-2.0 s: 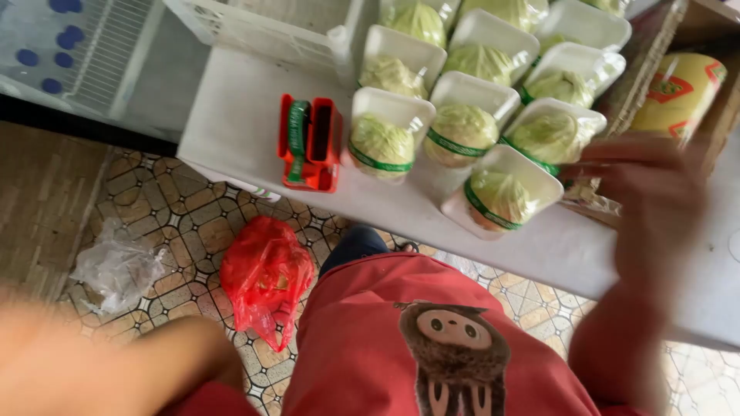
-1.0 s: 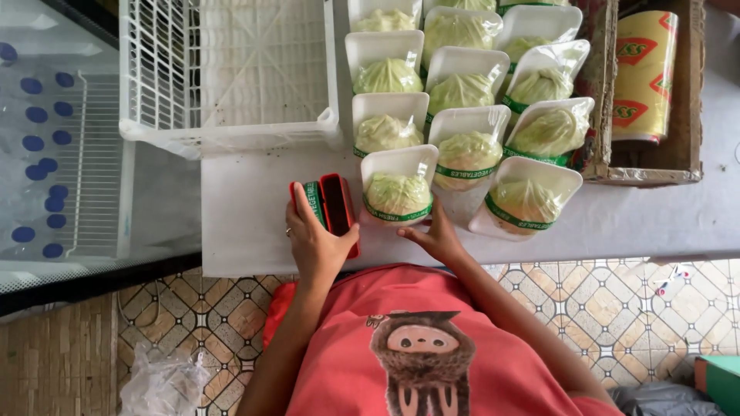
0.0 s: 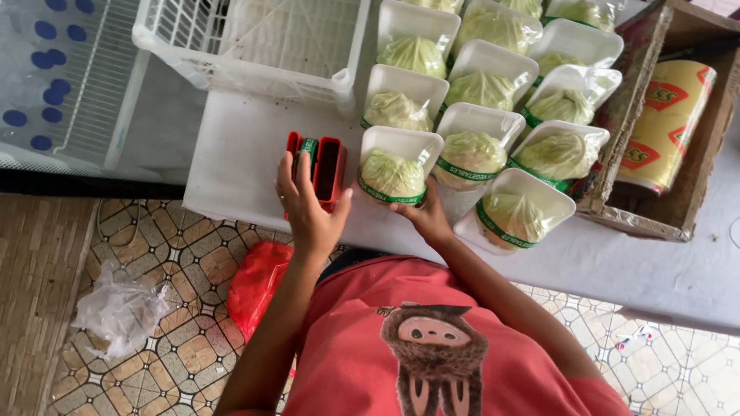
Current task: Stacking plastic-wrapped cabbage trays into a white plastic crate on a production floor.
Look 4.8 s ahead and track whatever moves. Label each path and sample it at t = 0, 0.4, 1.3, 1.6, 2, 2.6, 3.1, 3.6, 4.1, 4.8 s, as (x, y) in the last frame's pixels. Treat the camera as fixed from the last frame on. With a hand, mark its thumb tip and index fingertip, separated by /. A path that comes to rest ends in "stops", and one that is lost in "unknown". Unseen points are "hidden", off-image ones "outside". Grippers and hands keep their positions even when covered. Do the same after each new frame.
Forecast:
wrapped cabbage tray with green band: (395, 170) (397, 173) (316, 97) (322, 56) outside (313, 21) (321, 36) (285, 19) stops
wrapped cabbage tray with green band: (400, 106) (400, 106) (400, 106) (400, 106) (400, 106) (400, 106) (372, 116) (367, 60) (336, 33) outside
left hand: (350, 192)/(304, 153) (382, 207)/(334, 151) (335, 111)/(314, 82) (328, 70)/(302, 37) outside outside (297, 6)/(294, 21) (330, 54)/(364, 68) (314, 95)/(343, 76) outside
right hand: (384, 202)/(409, 170) (395, 211)/(420, 175) (369, 172)/(386, 122) (374, 119)/(396, 74) (368, 101)/(372, 73) (425, 91)/(437, 61) (402, 99)/(405, 91) (480, 1)/(480, 15) (435, 110)/(473, 48) (402, 70)/(426, 26)

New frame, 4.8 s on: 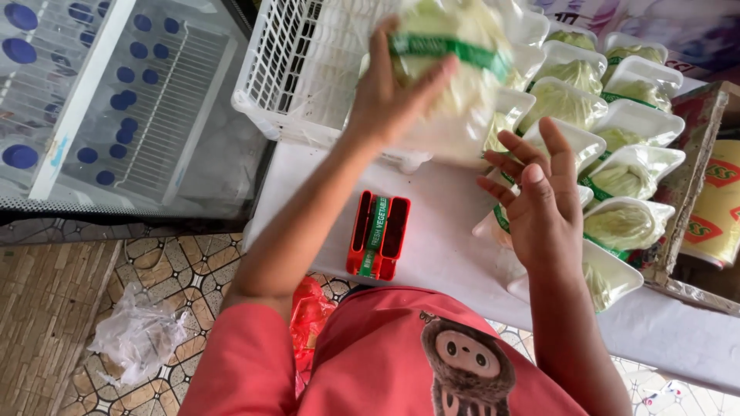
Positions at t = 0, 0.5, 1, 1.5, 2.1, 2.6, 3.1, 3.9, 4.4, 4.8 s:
wrapped cabbage tray with green band: (445, 64) (396, 40) (398, 36) (391, 35) stops
wrapped cabbage tray with green band: (506, 119) (506, 119) (506, 119) (481, 125) (578, 25) (502, 81) (534, 101) outside outside outside
left hand: (446, 67)/(410, 25) (408, 17)/(364, 22) (403, 21)/(365, 14) (442, 59)/(419, 34) (469, 105)/(439, 82) (441, 111)/(434, 65) (443, 116)/(455, 66) outside outside outside
right hand: (534, 172)/(540, 123) (450, 218)/(440, 214) (501, 173)/(494, 164) (496, 107)/(500, 102) (651, 64)/(634, 69) (543, 182)/(541, 122) (567, 170)/(575, 101) (546, 67)/(515, 55) (470, 159)/(456, 159) (438, 90)/(430, 85)

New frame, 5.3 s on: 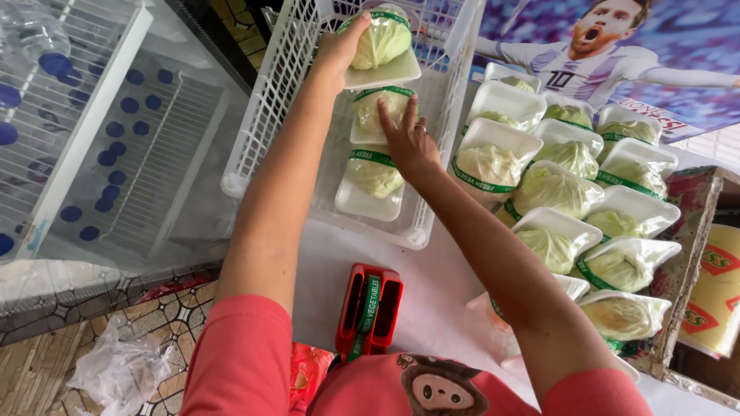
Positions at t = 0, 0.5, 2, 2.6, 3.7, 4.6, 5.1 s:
wrapped cabbage tray with green band: (373, 178) (373, 178) (384, 189) stops
wrapped cabbage tray with green band: (382, 113) (391, 123) (400, 130) stops
wrapped cabbage tray with green band: (380, 46) (393, 60) (407, 72) (414, 76) stops
wrapped cabbage tray with green band: (490, 162) (490, 162) (490, 162) (490, 162) (485, 183) (539, 241) (520, 259)
left hand: (371, 16)/(360, 41) (389, 33)/(372, 53) (386, 145)/(388, 156) (375, 144)/(375, 154) (434, 161)/(440, 141) (502, 233)/(515, 212) (453, 231)/(474, 224)
right hand: (407, 146)/(380, 100) (409, 161)/(400, 116) (425, 96)/(413, 68) (431, 109)/(429, 71) (505, 158)/(503, 154) (642, 198)/(603, 164) (577, 268)/(604, 222)

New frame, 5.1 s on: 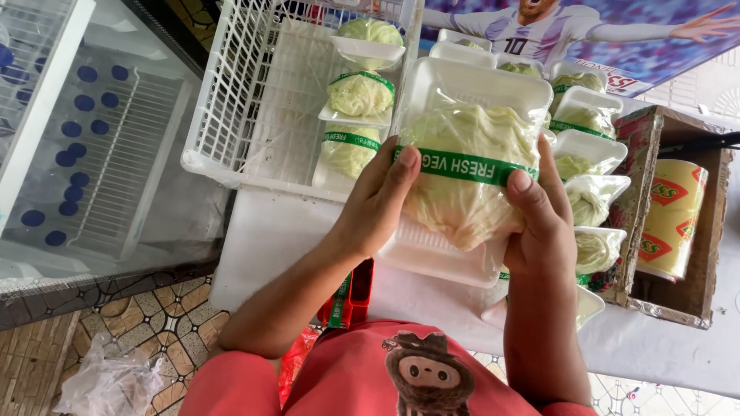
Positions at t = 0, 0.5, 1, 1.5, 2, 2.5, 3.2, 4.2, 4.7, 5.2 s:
wrapped cabbage tray with green band: (466, 168) (466, 95) outside outside outside (381, 3) stops
wrapped cabbage tray with green band: (491, 255) (491, 255) (491, 255) (491, 255) (491, 255) (491, 255) (498, 250) (502, 232) (420, 179) outside
left hand: (406, 158)/(428, 155) (422, 126)/(415, 77) outside outside outside (457, 140)/(446, 126) (469, 234)/(473, 234) (440, 219)/(452, 211) (427, 255)/(359, 157) outside
right hand: (519, 172)/(545, 136) (537, 77)/(513, 50) unknown

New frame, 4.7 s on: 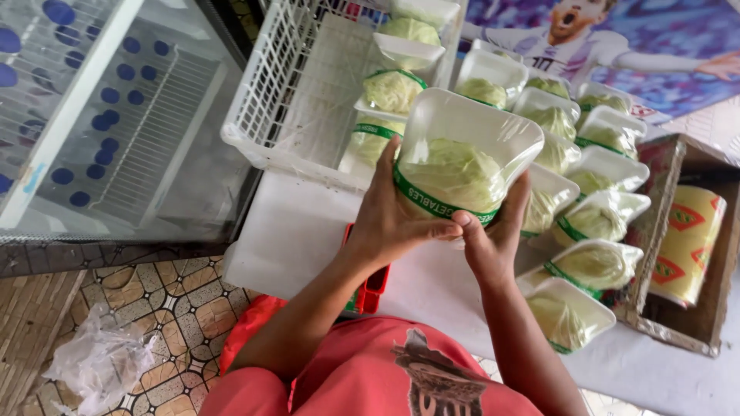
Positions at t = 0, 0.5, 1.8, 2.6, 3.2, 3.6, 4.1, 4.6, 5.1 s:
wrapped cabbage tray with green band: (458, 165) outside outside hidden hidden hidden hidden hidden hidden
wrapped cabbage tray with green band: (564, 317) (564, 317) (564, 317) (561, 312) (549, 306) (564, 272) (526, 216) (393, 90) (327, 22)
left hand: (460, 235)/(401, 139) outside (373, 2)/outside (551, 289)/(561, 243) (563, 327)/(543, 290) (592, 284)/(578, 254) (512, 237)/(498, 191) (396, 131)/(353, 78) (324, 20)/outside
right hand: (464, 209)/(525, 147) (406, 173)/(416, 130) (410, 173)/(402, 161) (624, 331)/(631, 327) (579, 336)/(597, 321) (609, 324)/(613, 296) (583, 280)/(597, 219) (402, 135)/(456, 79) outside

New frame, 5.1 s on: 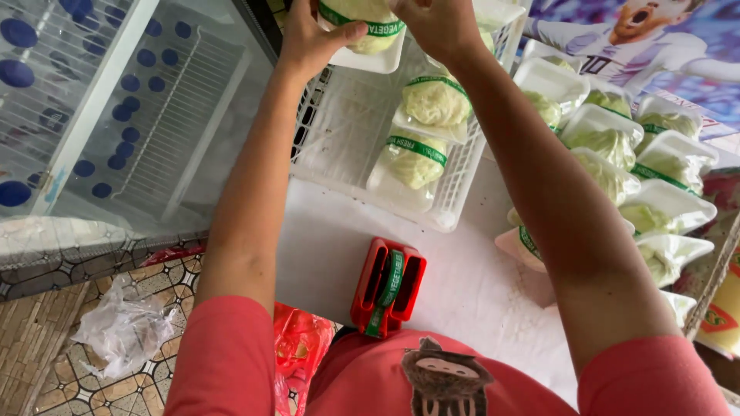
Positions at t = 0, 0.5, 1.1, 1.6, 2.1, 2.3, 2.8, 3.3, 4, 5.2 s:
wrapped cabbage tray with green band: (364, 23) (391, 24) (396, 22) (391, 54) (391, 54) (391, 54) hidden hidden hidden hidden
wrapped cabbage tray with green band: (526, 240) (526, 240) (526, 240) (526, 240) (578, 237) (579, 237) (604, 264) (625, 320) (552, 244) (375, 68)
left hand: (364, 29)/outside (390, 40)/outside (396, 23)/outside (575, 269)/(572, 198) (562, 259)/(529, 214) (562, 256)/(531, 216) (592, 280)/(549, 245) (616, 351)/(578, 264) (507, 272)/(485, 194) (338, 51)/(338, 33)
right hand: outside (437, 7)/outside (473, 52)/(483, 24) (587, 255)/(610, 239) (583, 264)/(608, 262) (585, 266)/(607, 260) (640, 299)/(645, 277) (688, 371)/(657, 308) (595, 303)/(604, 236) (398, 78)/(411, 52)

